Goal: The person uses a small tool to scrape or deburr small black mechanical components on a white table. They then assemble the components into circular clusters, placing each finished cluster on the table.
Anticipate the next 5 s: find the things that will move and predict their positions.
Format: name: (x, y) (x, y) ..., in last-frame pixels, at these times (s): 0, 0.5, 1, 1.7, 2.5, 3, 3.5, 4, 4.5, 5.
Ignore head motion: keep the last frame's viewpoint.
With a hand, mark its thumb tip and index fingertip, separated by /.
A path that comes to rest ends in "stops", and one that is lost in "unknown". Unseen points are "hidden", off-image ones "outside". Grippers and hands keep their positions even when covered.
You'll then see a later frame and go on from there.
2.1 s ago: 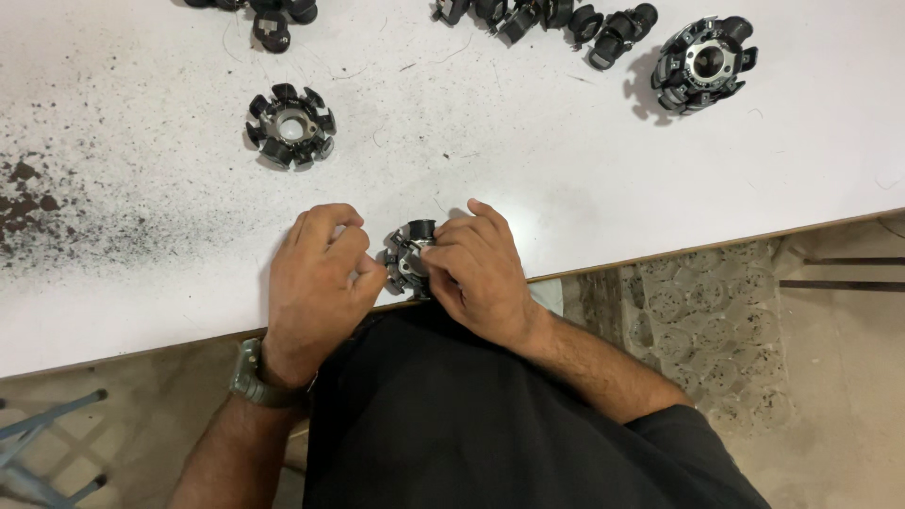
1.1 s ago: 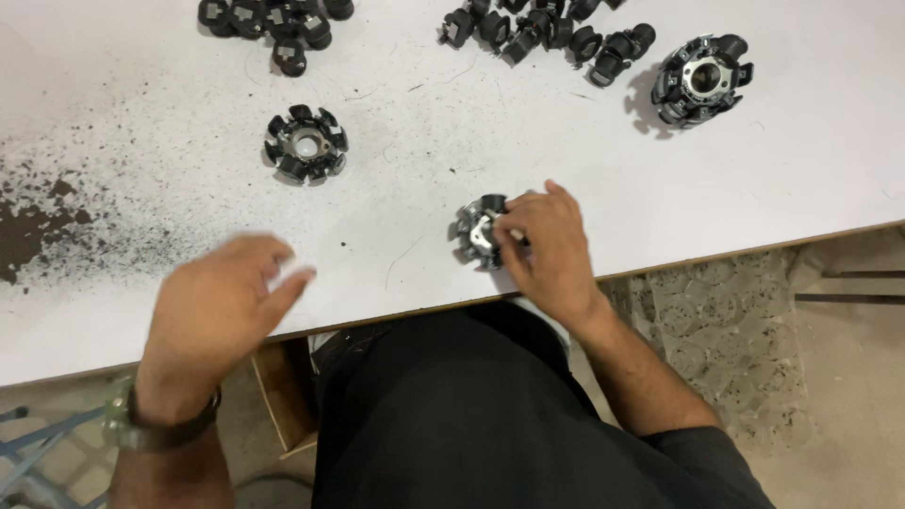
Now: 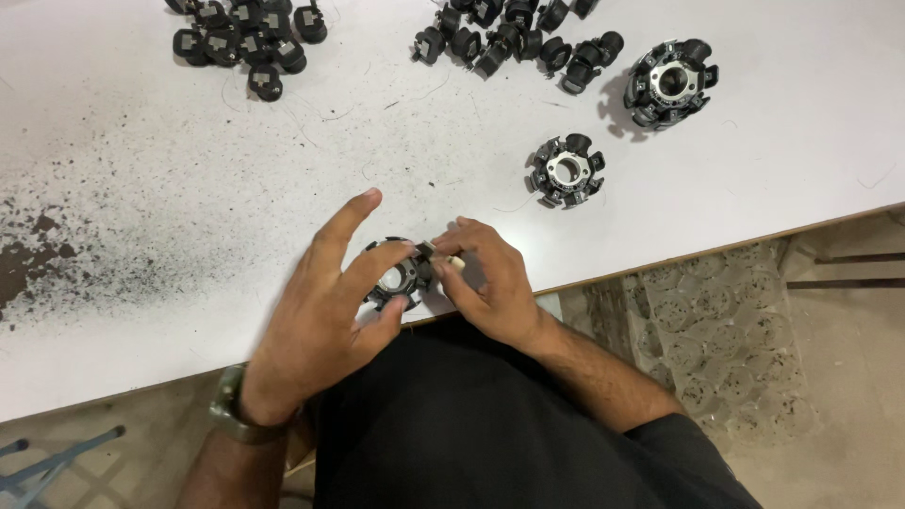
small scraper blade with cream handle: (448, 262) (430, 290) (420, 283) (422, 284) (430, 273) (428, 287) (418, 288) (479, 244) (540, 199) (490, 238)
black stator ring with metal hub: (396, 276) (393, 281) (385, 279) (392, 279) (393, 282) (397, 284) (399, 285) (407, 284) (504, 197) (515, 182)
black stator ring with metal hub: hidden (279, 174) (279, 174) (279, 174) (279, 174) (279, 174) (279, 174) (279, 174) (313, 186) (398, 260)
left hand: (400, 302)/(403, 243) (394, 283)/(384, 272) (388, 282)/(384, 270) (394, 278)/(385, 276) (375, 269)/(370, 256) (381, 274)/(378, 262) (377, 284)/(375, 271) (386, 289)/(383, 279) (332, 252)/(231, 146) (433, 278)/(373, 196)
right hand: (438, 264)/(441, 246) (417, 291)/(419, 275) (411, 286)/(408, 268) (410, 287)/(410, 270) (421, 278)/(423, 267) (417, 291)/(415, 278) (414, 294)/(411, 279) (416, 288)/(413, 278) (523, 199)/(529, 189) (486, 245)/(492, 232)

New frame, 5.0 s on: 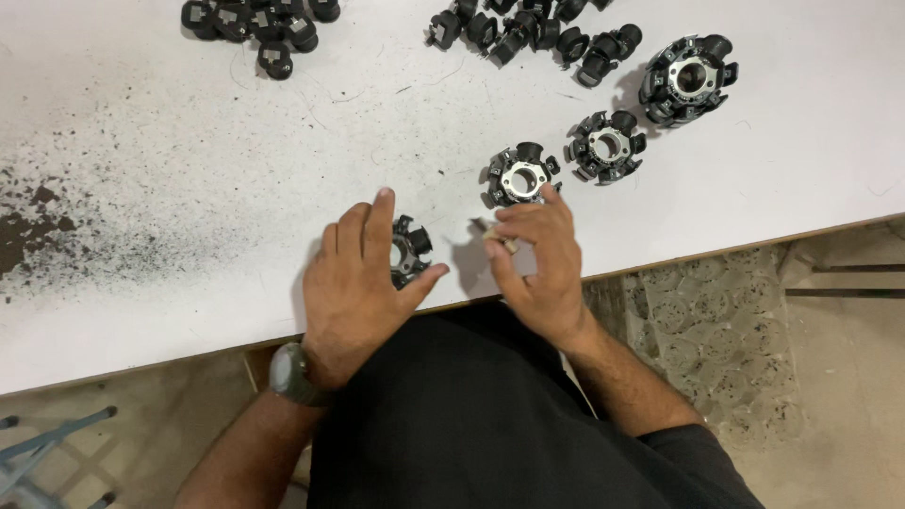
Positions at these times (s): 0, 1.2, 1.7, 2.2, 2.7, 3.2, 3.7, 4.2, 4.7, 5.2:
small scraper blade with cream handle: (495, 235) (442, 275) (442, 274) (443, 275) (459, 263) (453, 262) (446, 275) (441, 273) hidden hidden
black stator ring with metal hub: (400, 253) (407, 270) (411, 269) (414, 267) stops
left hand: (435, 273)/(377, 187) (405, 273)/(403, 261) (411, 267)/(403, 262) (412, 267)/(404, 262) (399, 265)/(391, 234) (404, 254)/(402, 240) (405, 254)/(403, 242) (401, 260)/(398, 249) (397, 263)/(395, 256) (390, 258)/(382, 242)
right hand: (490, 242)/(497, 229) (432, 278)/(433, 262) (432, 275)/(432, 261) (431, 274)/(431, 261) (446, 263)/(448, 251) (441, 262)/(444, 249) (435, 275)/(435, 261) (433, 277)/(432, 261) (433, 280)/(432, 266) (433, 268)/(432, 256)

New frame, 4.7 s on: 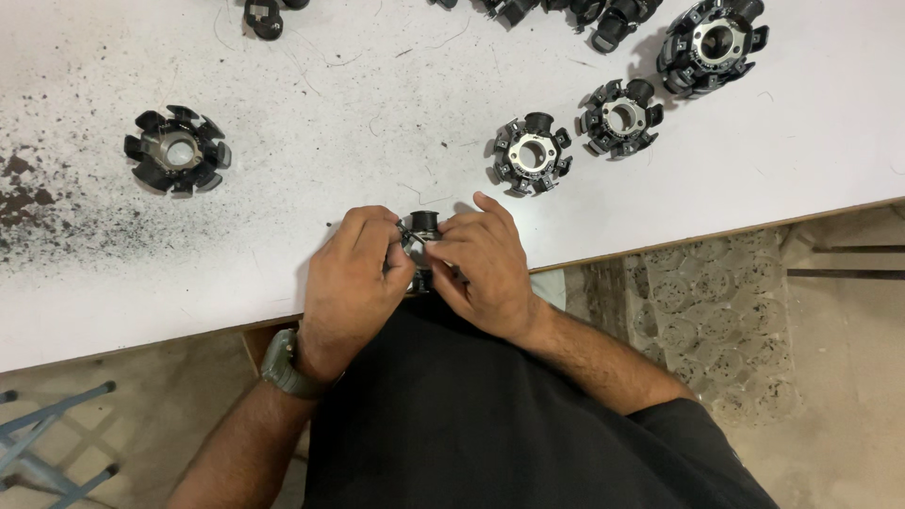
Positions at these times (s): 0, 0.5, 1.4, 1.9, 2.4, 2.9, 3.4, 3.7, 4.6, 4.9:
small scraper blade with cream handle: hidden hidden (672, 185) (679, 181) (664, 174) (520, 221) (485, 237) (480, 240) (489, 234) (493, 231)
black stator ring with metal hub: (532, 154) (532, 154) (592, 150) hidden hidden hidden hidden hidden hidden hidden
black stator ring with metal hub: (420, 250) (420, 248) (591, 124) (683, 77) stops
black stator ring with metal hub: (178, 151) (178, 151) (178, 151) (178, 151) (300, 174) (458, 221) (451, 222) stops
stack of black stator rings: (711, 45) (711, 45) (711, 45) (765, 15) (757, 20) stops
left hand: (395, 243)/(392, 236) (388, 238)/(379, 221) (602, 183)/(619, 85) (628, 144)/(642, 27) (318, 223)/(171, 120) (467, 266)/(451, 167) (449, 228)/(445, 215) (447, 230)/(447, 216) (450, 226)/(444, 222) (437, 224)/(424, 201)
right hand: (432, 261)/(432, 247) (433, 249)/(432, 236) (672, 198)/(693, 190) (679, 193)/(699, 186) (662, 187)/(684, 178) (522, 232)/(533, 215) (474, 239)/(481, 220) (470, 240)/(477, 222) (469, 232)/(470, 221) (479, 230)/(484, 218)

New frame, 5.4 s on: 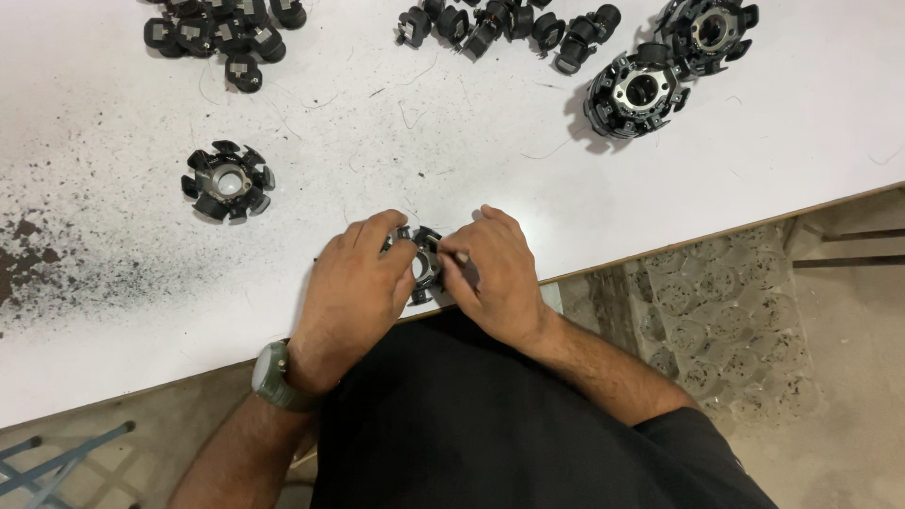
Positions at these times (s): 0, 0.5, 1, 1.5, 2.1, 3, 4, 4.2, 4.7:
small scraper blade with cream handle: (455, 256) (467, 235) (480, 214) (493, 191) (454, 255) (435, 282) (429, 284) (431, 279) (437, 268)
black stator ring with metal hub: (417, 264) (424, 267) (428, 266) (483, 174) (498, 153) stops
black stator ring with metal hub: (228, 182) (228, 182) (228, 182) (228, 182) (398, 270) stops
left hand: (408, 267)/(408, 248) (408, 259)/(404, 245) (403, 267)/(402, 252) (283, 201)/(145, 132) (432, 312)/(375, 218) (394, 274)/(389, 258) (398, 272)/(390, 267) (399, 271)/(392, 266) (386, 261)/(379, 244)
right hand: (444, 258)/(447, 246) (436, 273)/(437, 259) (431, 274)/(433, 263) (487, 203)/(493, 191) (451, 259)/(456, 249) (424, 283)/(423, 267) (415, 284)/(417, 270) (415, 281)/(413, 271) (427, 266)/(426, 256)

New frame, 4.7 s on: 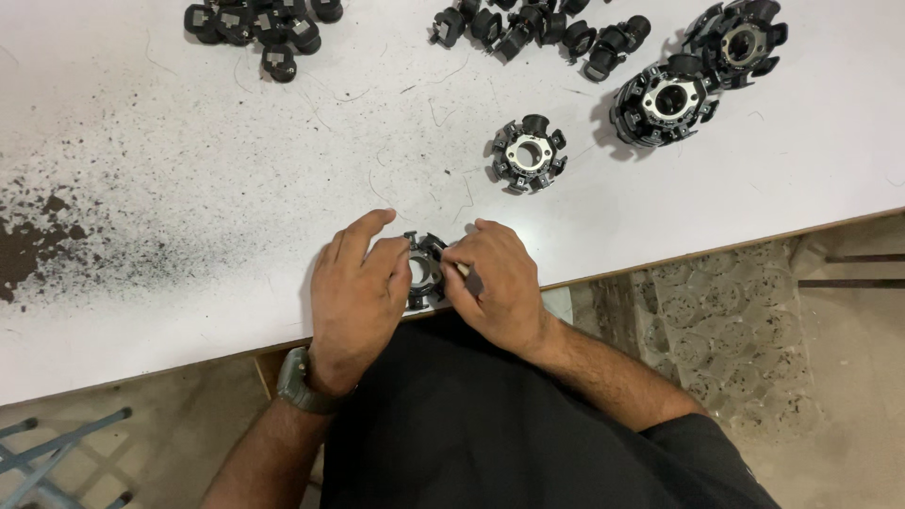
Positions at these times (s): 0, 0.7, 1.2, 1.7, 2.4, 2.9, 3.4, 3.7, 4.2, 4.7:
small scraper blade with cream handle: (458, 269) (446, 268) (449, 268) (440, 281) (488, 244) (522, 217) (490, 238) (459, 266) (427, 278) (427, 278)
black stator ring with metal hub: (527, 154) (527, 154) (527, 154) (527, 154) (527, 154) (527, 154) (550, 105) stops
black stator ring with metal hub: (419, 271) (414, 278) (419, 280) (417, 280) (425, 278) (505, 220) (533, 174) stops
black stator ring with metal hub: hidden hidden (77, 221) (77, 221) (77, 221) (65, 222) (344, 268) (389, 272) stops
left hand: (405, 260)/(400, 242) (399, 266)/(395, 253) (409, 272)/(407, 258) (396, 272)/(393, 261) (399, 290)/(395, 278) (148, 215)/(38, 196) (381, 297)/(330, 191) (419, 281)/(393, 230) (390, 272)/(385, 257) (399, 265)/(389, 261)
right hand: (447, 267)/(449, 256) (437, 270)/(442, 257) (436, 271)/(438, 257) (431, 287)/(431, 269) (440, 281)/(435, 273) (510, 219)/(512, 213) (492, 244)/(496, 233) (461, 274)/(465, 264) (419, 281)/(418, 264) (417, 278)/(418, 263)

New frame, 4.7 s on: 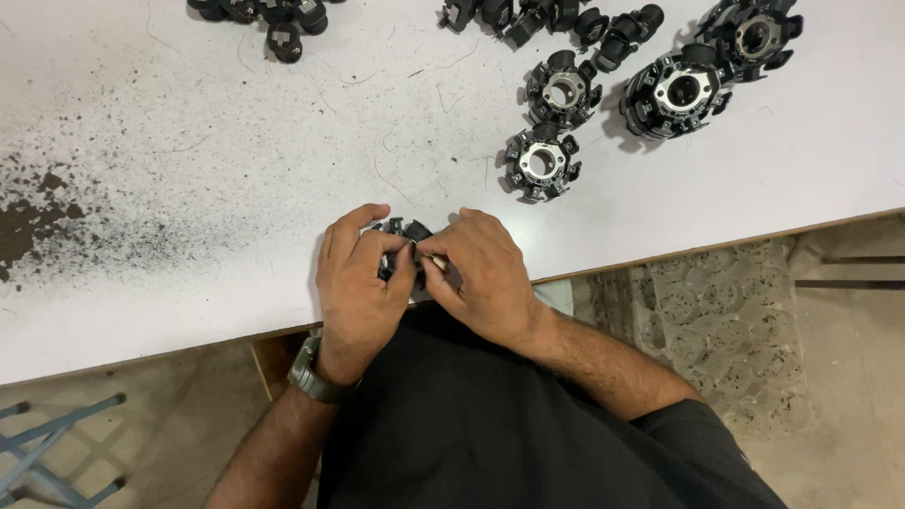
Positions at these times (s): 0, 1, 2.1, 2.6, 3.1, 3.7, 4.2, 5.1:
small scraper blade with cream handle: (436, 262) (449, 256) (435, 263) hidden hidden hidden (574, 210) (746, 189)
black stator ring with metal hub: (402, 256) (403, 256) (411, 258) (411, 258) (412, 257) (405, 259) (476, 226) (614, 171)
left hand: (407, 249)/(398, 245) (391, 244)/(384, 226) (389, 244)/(388, 229) (392, 249)/(389, 235) (388, 249)/(386, 238) (385, 254)/(380, 245) (507, 260)/(470, 167) (599, 211)/(638, 130)
right hand: (425, 262)/(427, 247) (435, 256)/(437, 244) (426, 266)/(427, 252) (420, 262)/(420, 244) (422, 265)/(420, 244) (416, 264)/(413, 251) (574, 220)/(590, 209) (747, 205)/(767, 197)

